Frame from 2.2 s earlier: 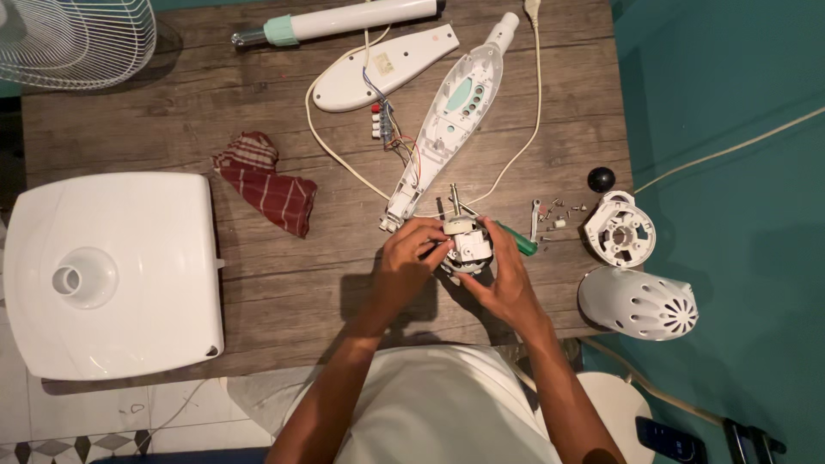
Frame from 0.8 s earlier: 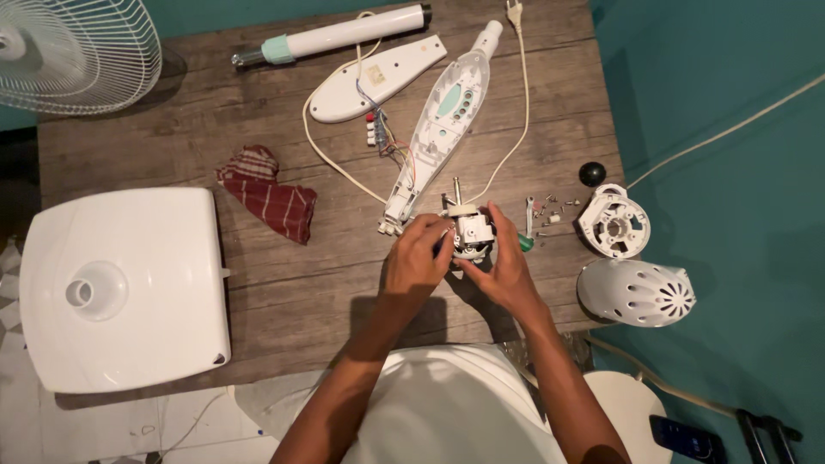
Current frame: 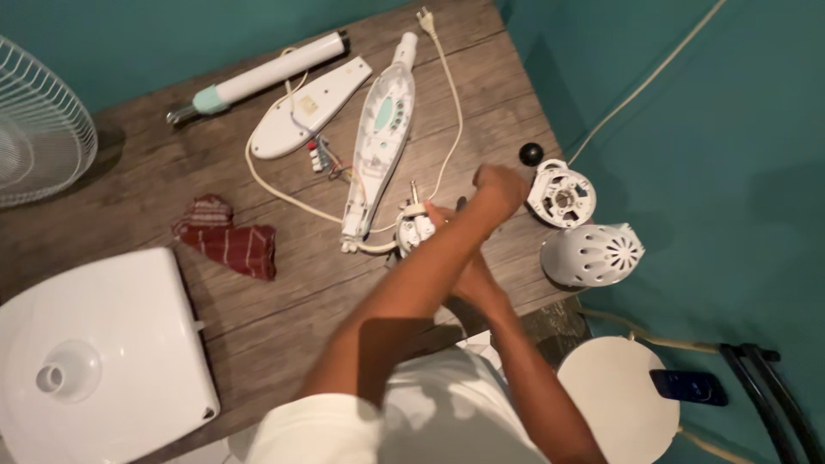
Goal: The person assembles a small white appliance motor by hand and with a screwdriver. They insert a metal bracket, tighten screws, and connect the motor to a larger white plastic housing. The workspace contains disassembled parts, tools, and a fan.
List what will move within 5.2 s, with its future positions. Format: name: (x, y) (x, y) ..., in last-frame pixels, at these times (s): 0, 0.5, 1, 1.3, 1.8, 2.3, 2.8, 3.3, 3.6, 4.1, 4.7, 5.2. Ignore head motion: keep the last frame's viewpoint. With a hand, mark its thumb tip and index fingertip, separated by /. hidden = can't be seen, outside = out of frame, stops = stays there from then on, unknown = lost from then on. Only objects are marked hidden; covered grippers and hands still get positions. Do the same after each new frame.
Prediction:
green-handled screwdriver: (462, 205) (509, 175) (584, 126) (431, 102) (371, 174) (358, 204) (370, 206) (376, 198) (387, 184) (397, 194) stops
left hand: (505, 200)/(507, 194) (472, 229)/(465, 223) (579, 144)/(587, 108) (443, 109)/(444, 69) (385, 186)/(363, 153) (370, 208)/(345, 180) (382, 211)/(360, 184) (380, 208)/(375, 182) (405, 181)/(382, 166) (422, 192)/(410, 162) (415, 201)/(409, 169) (415, 199)/(408, 159)
right hand: (419, 262)/(434, 208) (417, 266)/(435, 211) (424, 258)/(433, 210) (414, 257)/(424, 199) (410, 258)/(414, 206) (410, 259)/(416, 204) (410, 259)/(415, 204) (410, 253)/(417, 200) (412, 252)/(420, 197) stops

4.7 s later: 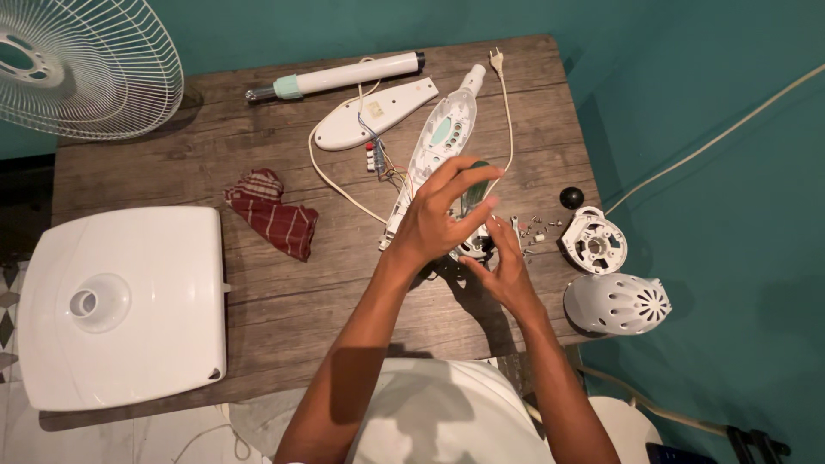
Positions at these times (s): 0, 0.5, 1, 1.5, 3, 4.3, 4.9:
green-handled screwdriver: (473, 197) (477, 194) (477, 203) (482, 194) (474, 194) (473, 199) (457, 187)
left hand: (491, 205)/(495, 174) (490, 203)/(495, 164) (500, 214)/(497, 174) (491, 201)/(496, 165) (489, 202)/(489, 165) (468, 184)/(476, 206) (441, 163)/(464, 180)
right hand: (461, 258)/(485, 212) (463, 261)/(484, 211) (461, 260)/(483, 217) (461, 261)/(483, 214) (461, 259)/(483, 213) (456, 260)/(476, 214) (448, 264)/(461, 217)

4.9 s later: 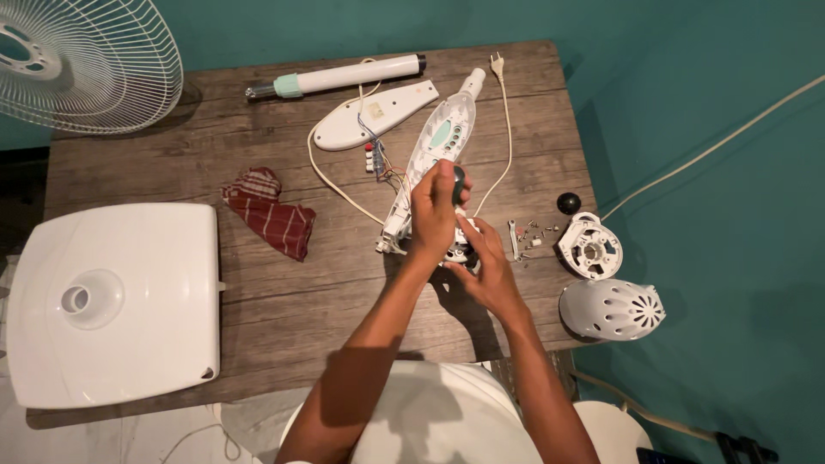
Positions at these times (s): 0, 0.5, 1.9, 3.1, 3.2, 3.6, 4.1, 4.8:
small white and metal fan motor: (460, 246) (455, 246) (464, 245) (474, 234) (477, 229) (479, 229) (481, 238) (482, 245)
green-handled screwdriver: (458, 189) (446, 194) (473, 199) (441, 198) (443, 202) (453, 216) (459, 217) (476, 206)
left hand: (442, 166)/(464, 183) (445, 162)/(446, 207) (461, 159)/(481, 203) (399, 181)/(453, 204) (399, 192)/(456, 209) (415, 205)/(467, 222) (423, 207)/(469, 224) (495, 213)/(486, 200)
right hand: (447, 267)/(461, 219) (448, 268)/(461, 221) (452, 265)/(473, 219) (461, 257)/(487, 208) (463, 252)/(490, 203) (464, 250)/(488, 200) (463, 252)/(484, 201) (469, 252)/(479, 215)

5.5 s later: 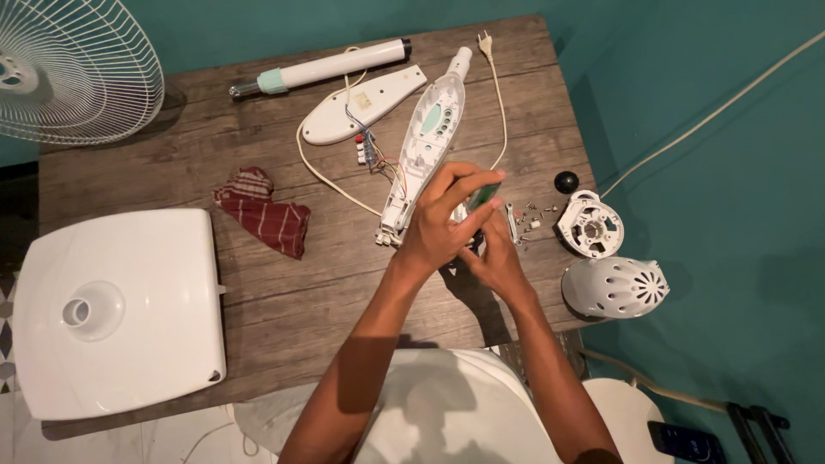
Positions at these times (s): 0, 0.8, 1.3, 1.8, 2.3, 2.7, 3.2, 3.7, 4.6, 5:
small white and metal fan motor: (473, 237) (467, 234) (464, 228) (464, 233) (458, 226) (463, 232) (464, 233) (470, 237) (457, 232) (462, 236)
left hand: (500, 205)/(499, 169) (497, 220)/(499, 188) (483, 214)/(497, 180) (491, 217)/(493, 190) (482, 214)/(493, 187) (491, 211)/(493, 183) (494, 216)/(510, 177) (475, 189)/(477, 210) (463, 180)/(481, 226) (459, 186)/(480, 205)

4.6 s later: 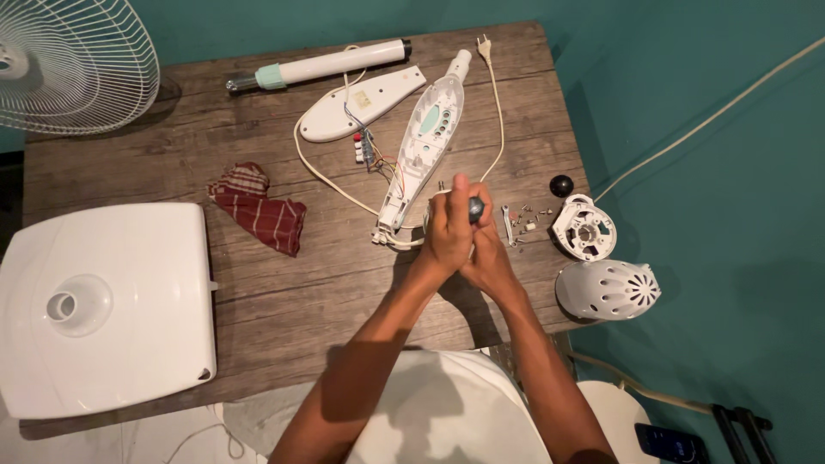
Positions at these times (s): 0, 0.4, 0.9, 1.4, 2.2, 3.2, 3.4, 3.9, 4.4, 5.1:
green-handled screwdriver: (473, 210) (470, 206) (476, 213) (465, 213) (465, 216) (440, 238) (443, 236) (442, 226) (541, 214) (513, 188)
left hand: (460, 177)/(477, 224) (457, 183)/(476, 203) (476, 183)/(472, 228) (461, 176)/(460, 229) (471, 180)/(456, 229) (456, 200)/(428, 170) (459, 207)/(436, 183) (463, 215)/(467, 203) (464, 234)/(459, 203) (463, 239)/(464, 212)
right hand: (453, 247)/(462, 207) (456, 249)/(462, 212) (451, 256)/(459, 214) (449, 254)/(455, 215) (446, 254)/(451, 231) (450, 253)/(462, 205) (457, 251)/(463, 206) (446, 248)/(461, 215) (543, 195)/(547, 193) (506, 175)/(509, 174)

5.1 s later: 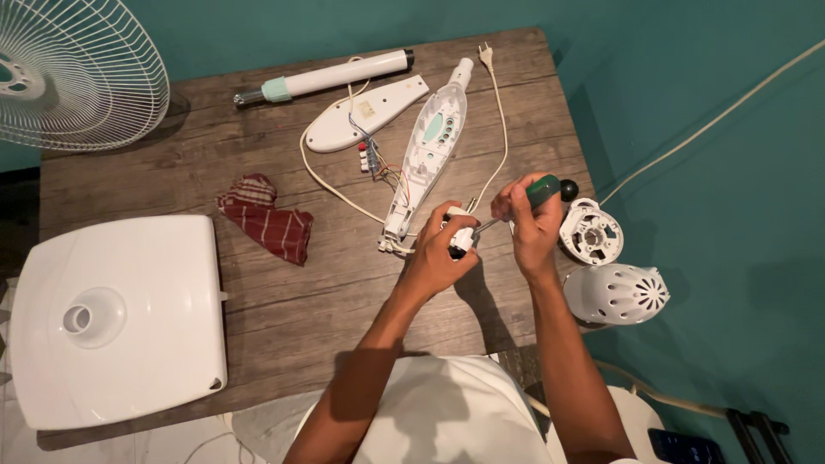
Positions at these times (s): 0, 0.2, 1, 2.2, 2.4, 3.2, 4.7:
small white and metal fan motor: (460, 236) (459, 237) (462, 237) (467, 242) (468, 243) (452, 237) (383, 265)
green-handled screwdriver: (523, 202) (525, 202) (494, 212) (496, 237) (505, 220) (533, 180) (451, 270)
left hand: (473, 253)/(474, 225) (471, 252)/(473, 225) (473, 255)/(473, 224) (475, 265)/(482, 237) (473, 271)/(481, 239) (460, 251)/(456, 203) (385, 291)/(383, 252)
right hand: (517, 189)/(520, 188) (517, 189)/(519, 190) (484, 219)/(494, 197) (498, 252)/(496, 223) (498, 226)/(516, 194) (573, 196)/(584, 182) (450, 282)/(457, 274)

